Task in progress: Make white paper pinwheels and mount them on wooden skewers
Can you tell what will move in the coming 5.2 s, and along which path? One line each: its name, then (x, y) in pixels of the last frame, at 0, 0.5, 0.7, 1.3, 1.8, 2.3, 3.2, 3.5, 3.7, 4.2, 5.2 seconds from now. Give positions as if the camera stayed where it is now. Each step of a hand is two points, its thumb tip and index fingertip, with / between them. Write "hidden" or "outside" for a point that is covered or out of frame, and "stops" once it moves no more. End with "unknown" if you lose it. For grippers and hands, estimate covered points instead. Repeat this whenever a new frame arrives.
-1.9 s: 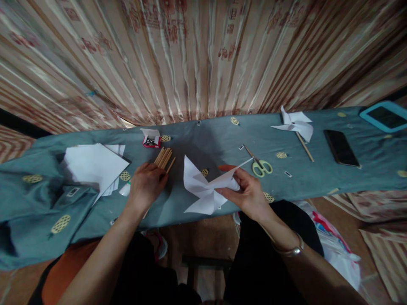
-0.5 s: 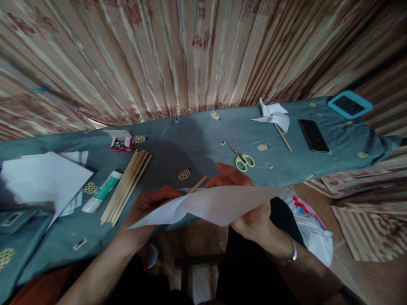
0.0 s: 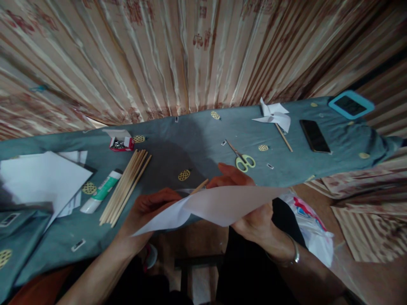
white paper pinwheel: (197, 204) (196, 201) (197, 196) (194, 185) (197, 183) (199, 182) (200, 182) (198, 182) (196, 182) (201, 174) (185, 157)
wooden skewer: (200, 186) (201, 186) (202, 184) hidden hidden (181, 204) (177, 213) (181, 205) (180, 206) (174, 207) (162, 211)
left hand: (185, 207)/(183, 206) (180, 204)/(180, 206) (178, 203)/(177, 210) (179, 199)/(182, 207) (180, 201)/(183, 198) (185, 207)/(187, 200) (192, 212)/(186, 202) (193, 209)/(187, 202) (191, 210)/(185, 203) (187, 209)/(185, 202) (178, 194)/(175, 192)
right hand: (213, 200)/(216, 169) (214, 197)/(214, 168) (209, 193)/(213, 164) (201, 186)/(203, 169) (200, 183)/(202, 174) (201, 183)/(202, 173) (204, 183)/(203, 172) (202, 182)/(202, 173) (199, 182)/(200, 174) (203, 175)/(203, 166) (204, 166)/(203, 162)

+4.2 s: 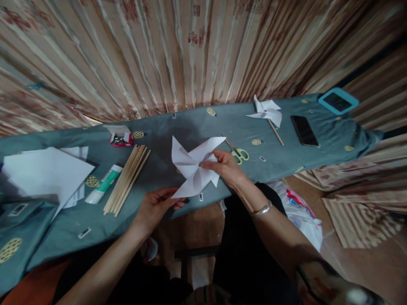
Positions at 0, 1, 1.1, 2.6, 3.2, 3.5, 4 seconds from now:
white paper pinwheel: (198, 165) (182, 149) (180, 147) (177, 144) (167, 139) (165, 136) (166, 134)
wooden skewer: (174, 195) (163, 198) (162, 196) (176, 192) (173, 191) (173, 191) (175, 188)
left hand: (186, 196)/(184, 191) (177, 182)/(174, 182) (175, 181)/(174, 178) (182, 183)/(180, 174) (177, 179)/(177, 173) (175, 177)/(175, 175) (178, 180)/(178, 175)
right hand: (200, 166)/(200, 158) (201, 157)/(200, 154) (200, 157)/(200, 155) (184, 171)/(185, 176) (176, 187)/(181, 189) (168, 207)/(174, 203) (172, 194)/(178, 200)

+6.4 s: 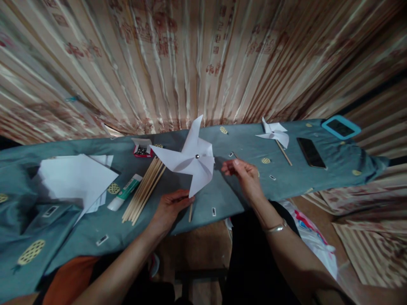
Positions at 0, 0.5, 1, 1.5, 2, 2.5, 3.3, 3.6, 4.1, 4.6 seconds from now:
right hand: (233, 161)/(223, 165) (230, 157)/(223, 153) (227, 163)/(222, 158) (223, 169)/(218, 170) (213, 178)/(209, 183) (203, 192)/(194, 193) (226, 164)/(224, 158) (225, 166)/(221, 165) (220, 172)/(216, 171) (214, 177)/(209, 181)

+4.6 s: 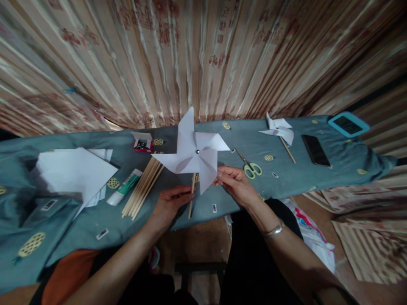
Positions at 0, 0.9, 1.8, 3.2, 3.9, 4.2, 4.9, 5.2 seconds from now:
white paper pinwheel: (197, 152) (199, 151) (204, 151) (204, 150) (206, 151) (203, 150) (208, 153) (213, 157)
wooden skewer: (191, 197) (191, 203) (197, 202) (197, 196) (198, 205) (198, 205) (199, 206) (201, 208)
left hand: (197, 195)/(195, 188) (199, 195)/(195, 188) (203, 196)/(199, 189) (202, 195)/(199, 188) (203, 196)/(201, 189) (201, 196)/(200, 191) (207, 199)/(202, 192) (209, 201)/(205, 194)
right hand: (216, 174)/(211, 177) (238, 160)/(231, 161) (239, 163)/(227, 158) (226, 174)/(215, 179) (218, 178)/(208, 195) (214, 188)/(193, 203) (260, 153)/(254, 149) (248, 160)/(244, 154)

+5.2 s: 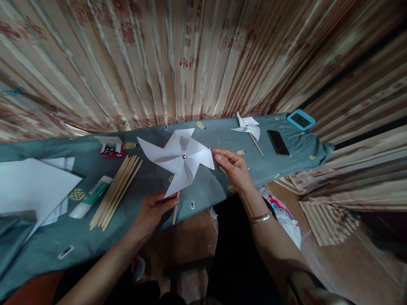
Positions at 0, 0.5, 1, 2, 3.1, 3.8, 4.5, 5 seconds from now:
white paper pinwheel: (184, 157) (181, 155) (180, 155) (179, 155) (177, 154) (214, 121) (243, 123) (240, 124)
wooden skewer: (176, 208) (175, 205) (174, 202) (175, 200) (175, 204) (212, 170) (259, 150) (256, 149)
left hand: (183, 199)/(180, 194) (181, 198)/(179, 191) (180, 197)/(178, 190) stops
right hand: (215, 157)/(213, 152) (208, 164)/(208, 161) (204, 169)/(205, 167) (189, 184)/(189, 183) (176, 186)/(176, 185) (209, 153)/(213, 158) (252, 136)/(253, 137) (248, 135)/(251, 134)

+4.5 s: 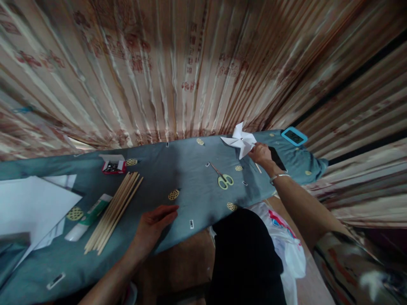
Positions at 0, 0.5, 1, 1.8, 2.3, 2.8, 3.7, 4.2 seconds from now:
white paper pinwheel: (241, 140) (239, 141) (237, 143) (235, 146) stops
wooden skewer: (257, 166) (254, 165) (252, 165) (248, 166) stops
white square paper sheet: (32, 208) (32, 208) (32, 208) (32, 208) (32, 208) (29, 215) (51, 206) (121, 176)
left hand: (180, 213)/(180, 209) (179, 214)/(178, 211) (177, 214)/(178, 212) (184, 224)/(185, 230) (188, 234)/(187, 240) unknown

